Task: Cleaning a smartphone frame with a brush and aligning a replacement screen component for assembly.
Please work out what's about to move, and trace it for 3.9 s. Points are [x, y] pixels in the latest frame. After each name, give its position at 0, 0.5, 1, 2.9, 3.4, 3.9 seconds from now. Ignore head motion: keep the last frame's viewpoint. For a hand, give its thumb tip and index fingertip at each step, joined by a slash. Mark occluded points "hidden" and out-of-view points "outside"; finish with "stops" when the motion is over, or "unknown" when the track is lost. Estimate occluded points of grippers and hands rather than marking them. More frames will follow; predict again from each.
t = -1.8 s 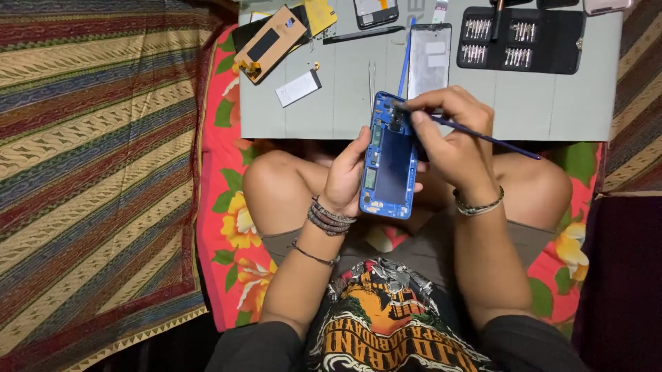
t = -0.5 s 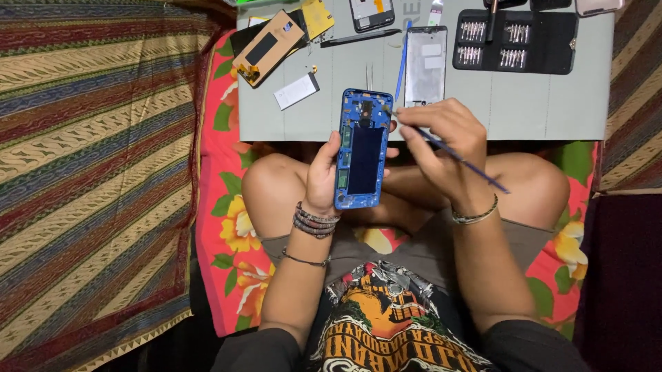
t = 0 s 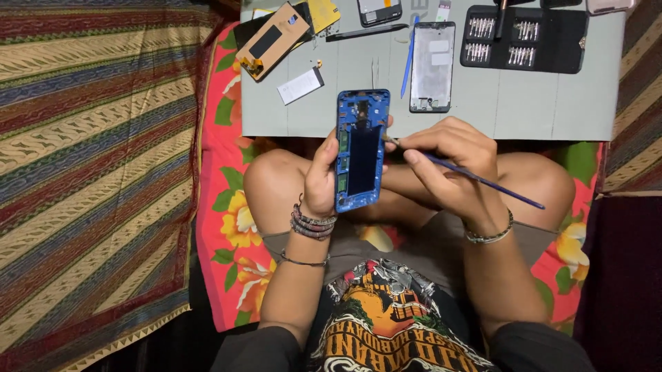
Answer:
blue phone back housing: [361, 151] [370, 157] [365, 156] [374, 153] [373, 153] [386, 147]
thin blue-handled brush: [463, 173] [469, 172] [479, 168] [429, 178] [428, 179] [447, 180]
left hand: [338, 139]/[365, 111] [348, 144]/[373, 119] [342, 149]/[370, 117] outside/[301, 32] unknown
right hand: [409, 147]/[401, 148] [415, 144]/[408, 147] [433, 128]/[424, 125] [398, 157]/[388, 176] [397, 158]/[384, 174] [414, 156]/[398, 162]

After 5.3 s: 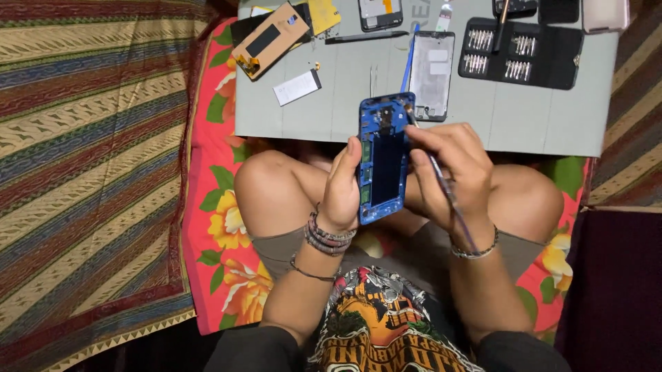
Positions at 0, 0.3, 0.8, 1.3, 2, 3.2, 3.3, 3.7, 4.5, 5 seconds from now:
blue phone back housing: [385, 158] [361, 148] [372, 163] [378, 166] [381, 165] [396, 176] [395, 175] [391, 184] [392, 193] [388, 191]
thin blue-handled brush: [443, 182] [451, 198] [470, 187] [489, 186] [463, 183] [531, 169] [517, 171] [512, 185] [505, 188] [496, 195]
left hand: [355, 135]/[394, 129] [324, 126]/[378, 109] [340, 140]/[389, 128] [351, 144]/[393, 134] [357, 138]/[395, 133] [367, 138]/[418, 139] [367, 136]/[419, 140] [365, 140]/[416, 137] [374, 155]/[409, 128] [363, 163]/[408, 127]
right hand: [416, 147]/[410, 129] [415, 169]/[403, 152] [417, 163]/[406, 158] [437, 150]/[429, 146] [411, 162]/[401, 155] [478, 132]/[467, 129] [465, 135]/[458, 132] [473, 143]/[468, 135] [448, 154]/[446, 150] [441, 158]/[441, 141]

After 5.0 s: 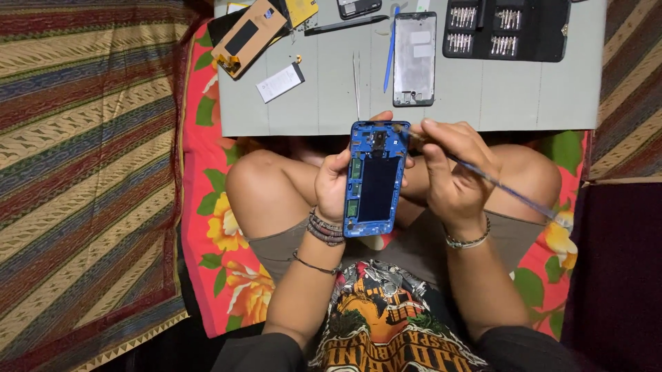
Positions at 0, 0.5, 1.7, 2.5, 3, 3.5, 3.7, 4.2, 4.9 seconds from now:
thin blue-handled brush: [481, 175] [477, 169] [479, 147] [479, 167] [492, 177] [455, 183] [449, 178] [444, 165] [457, 129]
left hand: [347, 154]/[391, 113] [344, 152]/[390, 110] [345, 137]/[391, 122] [344, 136]/[390, 124] [337, 135]/[394, 121] [350, 142]/[393, 120] [354, 139]/[389, 122] [357, 136]/[382, 116] [364, 141]/[384, 119]
right hand: [423, 141]/[422, 124] [422, 135]/[423, 118] [406, 126]/[405, 126] [427, 126]/[425, 112] [429, 137]/[427, 128] [395, 141]/[383, 142] [398, 138]/[384, 140] [392, 132]/[383, 133] [402, 120]/[398, 117]

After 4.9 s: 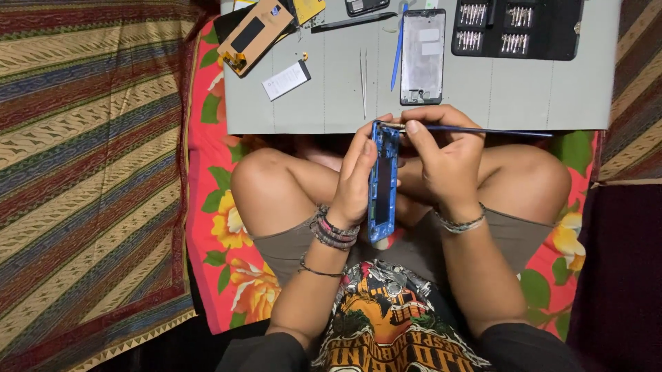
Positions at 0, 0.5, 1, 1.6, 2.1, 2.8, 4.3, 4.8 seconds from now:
blue phone back housing: [384, 181] [379, 182] [376, 171] [378, 173] [380, 177] [383, 187] [371, 183] [350, 170]
thin blue-handled brush: [465, 129] [456, 128] [455, 154] [421, 164] [449, 159] [454, 177] [457, 174] [425, 99]
left hand: [370, 141]/[391, 119] [369, 144]/[384, 122] [356, 134]/[379, 112] [354, 132]/[379, 110] [351, 136]/[387, 115] [359, 131]/[403, 121] [340, 145]/[377, 122] [317, 137]/[348, 117]
right hand: [410, 120]/[405, 116] [407, 121]/[404, 118] [410, 125]/[407, 114] [377, 138]/[371, 134] [407, 126]/[403, 121] [392, 145]/[391, 142] [431, 143]/[423, 138] [412, 113]/[432, 89]

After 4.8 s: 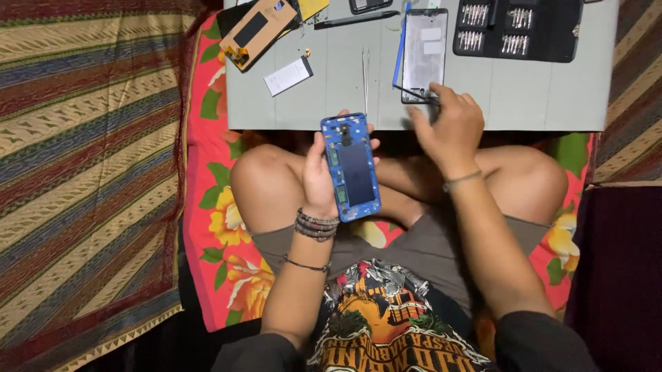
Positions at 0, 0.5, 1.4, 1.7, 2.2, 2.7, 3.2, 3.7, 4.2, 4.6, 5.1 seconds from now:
blue phone back housing: [351, 167] [347, 166] [346, 165] [329, 132] [342, 78] [346, 71] [329, 55] [311, 37] [311, 37] hidden hidden
thin blue-handled brush: [426, 98] [458, 86] [536, 102] [545, 117] [536, 133] [516, 136] [412, 116] [415, 114] [443, 122] [428, 122] [367, 122]
gray phone midframe with black rim: [424, 56] [445, 40] [470, 41] [472, 46] [455, 34] [435, 24] [295, 12] [277, 12] [299, 21] [298, 11] [294, 12]
left hand: [319, 133]/[350, 114] [317, 132]/[346, 115] [313, 130]/[344, 115] [320, 112]/[323, 96] [344, 57]/[322, 27] [353, 42]/[332, 14] outside [341, 51]/[345, 31] [343, 51]/[349, 37] [345, 49]/[338, 27] [309, 35]/[356, 23]
right hand: [413, 111]/[433, 88] [460, 83]/[460, 82] [508, 93]/[486, 115] [511, 109]/[482, 123] [501, 124]/[473, 132] [487, 127]/[456, 130] [392, 108]/[387, 146] [392, 109]/[368, 116] [422, 96]/[409, 96] [399, 95]/[401, 88] [346, 101]/[342, 88]

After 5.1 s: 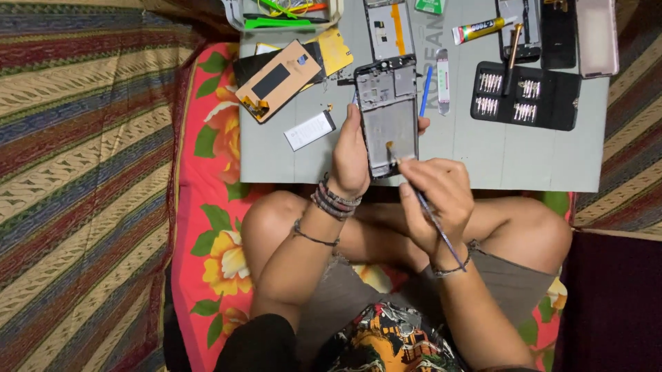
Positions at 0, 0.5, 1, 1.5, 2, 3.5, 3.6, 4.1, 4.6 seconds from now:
thin blue-handled brush: [425, 206] [445, 206] [423, 208] [421, 211] [417, 201] [421, 217] [414, 208] [424, 181] [475, 202]
gray phone midframe with black rim: [388, 117] [384, 116] [387, 117] [381, 117] [375, 115] [377, 109] [380, 109] [386, 117] [385, 119]
left hand: [356, 106]/[408, 100] [350, 99]/[413, 105] [350, 98]/[413, 106] [346, 100]/[406, 106] [339, 102]/[399, 99] [336, 93]/[404, 100] [338, 95]/[408, 99] [351, 101]/[400, 96] [344, 98]/[413, 115]
right hand: [401, 181]/[398, 167] [421, 182]/[419, 166] [398, 186]/[391, 172] [399, 185]/[392, 173] [395, 177]/[390, 162] [386, 194]/[378, 182] [380, 183]/[370, 173] [393, 152]/[385, 141] [440, 175]/[423, 169]

